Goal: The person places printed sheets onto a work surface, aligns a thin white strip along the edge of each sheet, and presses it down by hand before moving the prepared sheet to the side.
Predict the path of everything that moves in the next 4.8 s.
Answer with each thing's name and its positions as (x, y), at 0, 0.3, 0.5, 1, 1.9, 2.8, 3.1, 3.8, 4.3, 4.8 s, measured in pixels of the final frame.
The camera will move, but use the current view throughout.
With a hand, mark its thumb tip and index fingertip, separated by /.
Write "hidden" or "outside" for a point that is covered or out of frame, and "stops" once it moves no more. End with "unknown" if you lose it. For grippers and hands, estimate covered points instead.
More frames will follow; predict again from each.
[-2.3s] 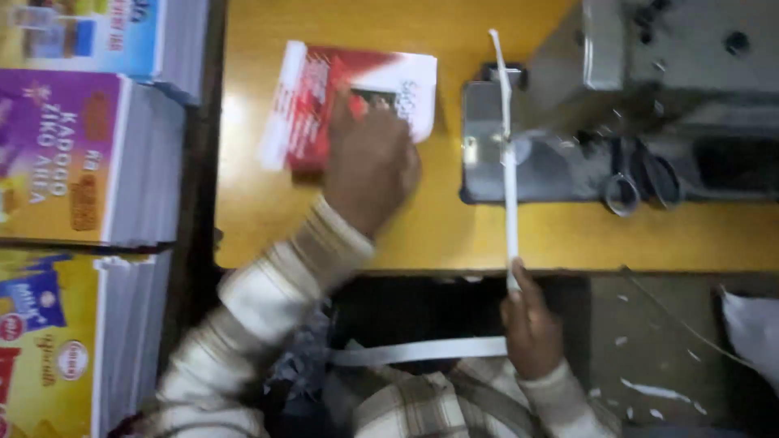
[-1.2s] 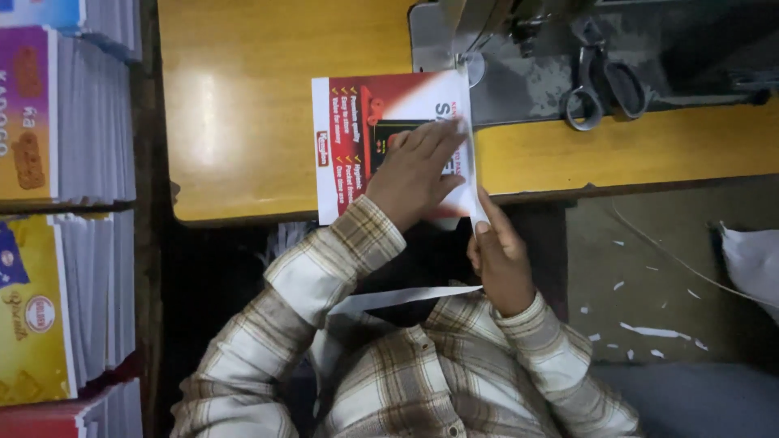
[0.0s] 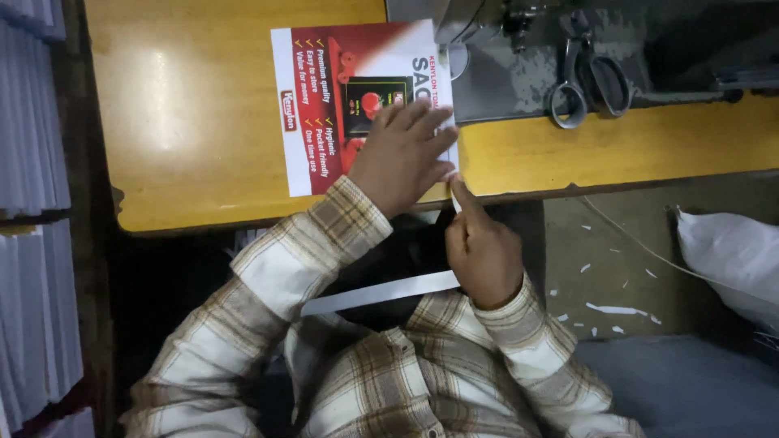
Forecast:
red tomato paste sachet sheet: (364, 107) (361, 74) (358, 57) (357, 39) (357, 40) (347, 6) stops
blue and yellow Zesta sheet: outside outside outside outside outside outside outside outside outside (367, 187)
long thin white strip: (455, 173) (455, 159) (452, 144) (448, 125) (456, 179) (450, 158) (451, 156) (456, 144) (456, 159) (459, 185)
left hand: (457, 169)/(459, 134) (443, 159)/(457, 148) (435, 136)/(453, 129) (434, 116)/(452, 105) (467, 182)/(454, 138) (462, 148)/(450, 101) (447, 170)/(450, 137) outside outside (461, 234)/(448, 230)
right hand: (460, 221)/(458, 177) (459, 193)/(452, 160) (457, 174)/(451, 143) (456, 141)/(446, 121) (466, 249)/(458, 210) (457, 221)/(454, 177) (453, 231)/(460, 189) (458, 233)/(469, 191) (458, 235)/(463, 194) (478, 230)/(469, 188)

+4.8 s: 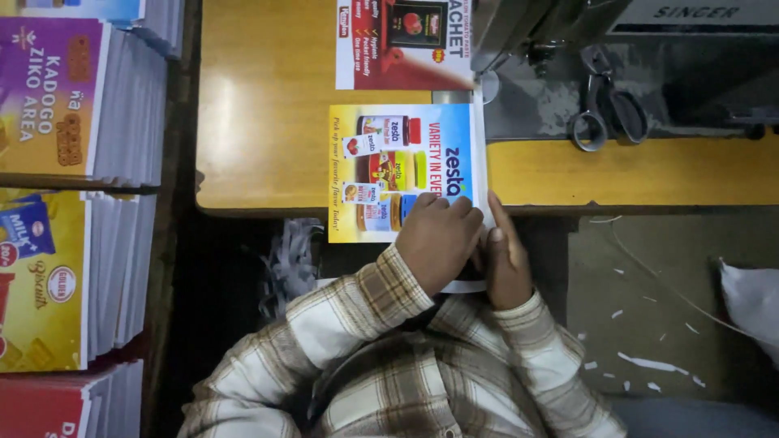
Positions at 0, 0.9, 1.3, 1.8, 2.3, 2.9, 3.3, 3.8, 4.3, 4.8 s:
blue and yellow Zesta sheet: (404, 173) (408, 170) (407, 171) (407, 171) (405, 168) (404, 147) (406, 129) (405, 126) (405, 84) (404, 52)
long thin white strip: (483, 189) (484, 196) (483, 195) (481, 196) (479, 184) (479, 163) (479, 178) (479, 187) (481, 154) (477, 126)
left hand: (482, 229)/(471, 227) (470, 188)/(468, 166) (476, 192)/(477, 154) (478, 194)/(478, 151) (487, 196)/(482, 155) (484, 174)/(480, 137) (480, 156)/(480, 128) (476, 193)/(483, 174) (465, 158)/(480, 150) (466, 123)/(472, 113)
right hand: (499, 228)/(493, 193) (488, 230)/(489, 195) (488, 231)/(490, 195) (487, 233)/(487, 198) (479, 235)/(477, 200) (478, 215)/(479, 178) (478, 225)/(483, 190) (484, 238)/(478, 202) (486, 197)/(481, 168) (484, 157)/(479, 132)

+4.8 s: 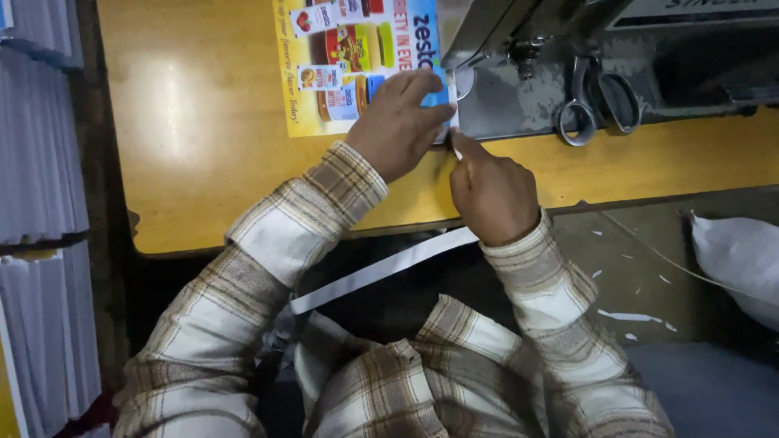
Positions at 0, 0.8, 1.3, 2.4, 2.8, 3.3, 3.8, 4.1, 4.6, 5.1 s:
purple and orange Kadogo sheet: outside outside outside outside outside outside (315, 172) (375, 197) stops
long thin white strip: (455, 128) (457, 153) (460, 185) (460, 200) (458, 175) (453, 176) (455, 200) (458, 194) (464, 227) (461, 230)
left hand: (442, 125)/(449, 113) (450, 124)/(459, 115) (466, 150)/(455, 134) (468, 190)/(462, 164) (334, 165)/(322, 140) outside (375, 209)/(380, 210) (464, 245)/(459, 243) (441, 186)/(441, 158) (449, 200)/(452, 170)
right hand: (465, 165)/(458, 134) (467, 200)/(463, 167) (474, 253)/(469, 215) (469, 262)/(462, 225) (465, 261)/(464, 225) (461, 266)/(462, 226) (469, 268)/(468, 227) (478, 267)/(472, 226) (477, 265)/(472, 226) (474, 270)/(470, 228)

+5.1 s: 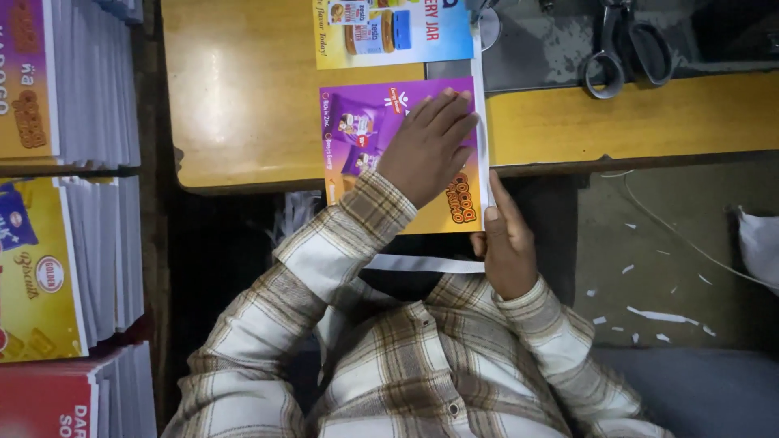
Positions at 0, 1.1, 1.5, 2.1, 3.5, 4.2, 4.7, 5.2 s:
purple and orange Kadogo sheet: (400, 156) (400, 148) (398, 127) (397, 90) (395, 26) (388, 3) (389, 12) outside
long thin white strip: (483, 170) (483, 154) (482, 130) (484, 137) (482, 99) (480, 71) (483, 127) (485, 134)
left hand: (474, 147)/(478, 118) (491, 138)/(484, 98) (487, 111)/(482, 72) (492, 91)/(478, 71) (478, 108)/(473, 94) (472, 72)/(472, 53) (484, 89)/(484, 76) (496, 182)/(489, 152)
right hand: (494, 209)/(493, 171) (483, 206)/(479, 164) (485, 182)/(485, 142) (484, 182)/(494, 147) (489, 139)/(483, 105) (484, 96)/(480, 72) (488, 189)/(490, 150) (490, 223)/(484, 198)

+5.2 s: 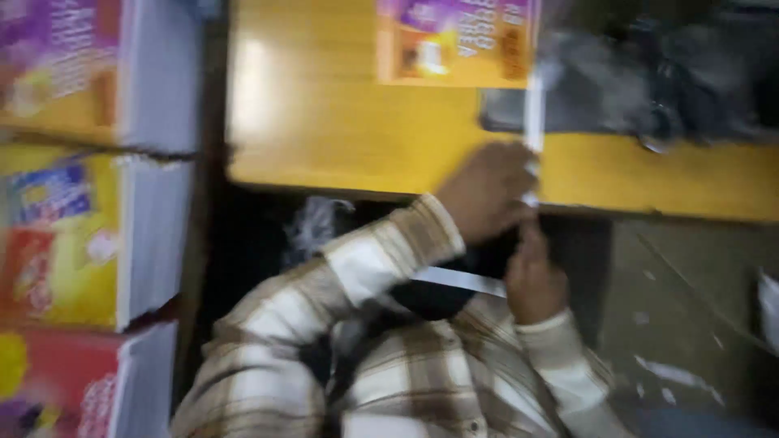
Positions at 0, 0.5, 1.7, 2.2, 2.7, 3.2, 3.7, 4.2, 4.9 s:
yellow biscuits sheet: (51, 237) (19, 257) outside (425, 163) (446, 174) stops
long thin white strip: (533, 164) (533, 151) (526, 173) (520, 234) (528, 199) (527, 205) (529, 203) (523, 202) (522, 201)
left hand: (540, 212)/(535, 183) (173, 198)/(112, 191) (67, 198)/(74, 190) (513, 165)/(503, 172) (510, 172)/(504, 168) (517, 174)/(517, 133) (522, 167)/(520, 129) (520, 174)/(522, 138) (532, 178)/(530, 137)
right hand: (525, 251)/(523, 226) (521, 249)/(530, 210) (516, 253)/(522, 214) (523, 254)/(524, 217) (528, 249)/(534, 213) (529, 251)/(534, 213) (543, 251)/(537, 214) (524, 254)/(530, 217) (514, 256)/(521, 223)

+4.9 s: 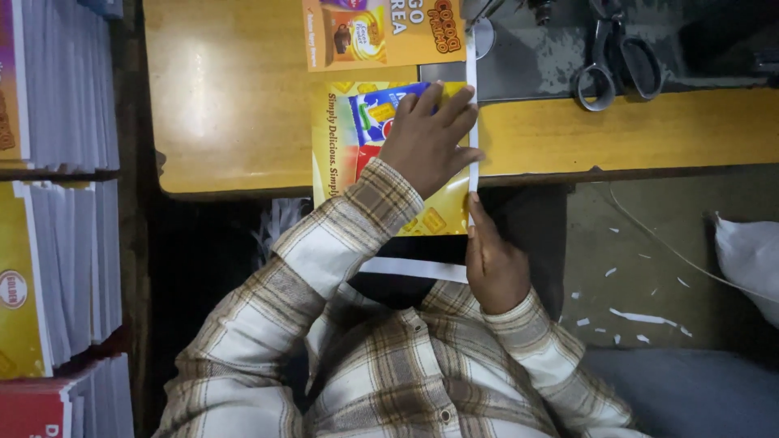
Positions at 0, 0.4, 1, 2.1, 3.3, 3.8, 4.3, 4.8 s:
yellow biscuits sheet: (391, 159) (391, 143) (391, 115) (391, 91) (381, 8) (381, 22) stops
long thin white strip: (473, 176) (474, 162) (476, 147) (475, 153) (472, 72) (474, 136) (475, 159) (474, 151)
left hand: (481, 152)/(474, 110) (482, 138)/(476, 91) (483, 110)/(473, 68) (478, 137)/(472, 104) (458, 76)/(466, 70) (478, 105)/(478, 87) (483, 148)/(477, 115) (487, 164)/(481, 130)
right hand: (472, 234)/(475, 199) (473, 222)/(479, 185) (475, 205)/(481, 166) (482, 204)/(481, 173) (481, 102)/(469, 81) (481, 200)/(480, 159) (476, 226)/(479, 184) (476, 218)/(473, 174)

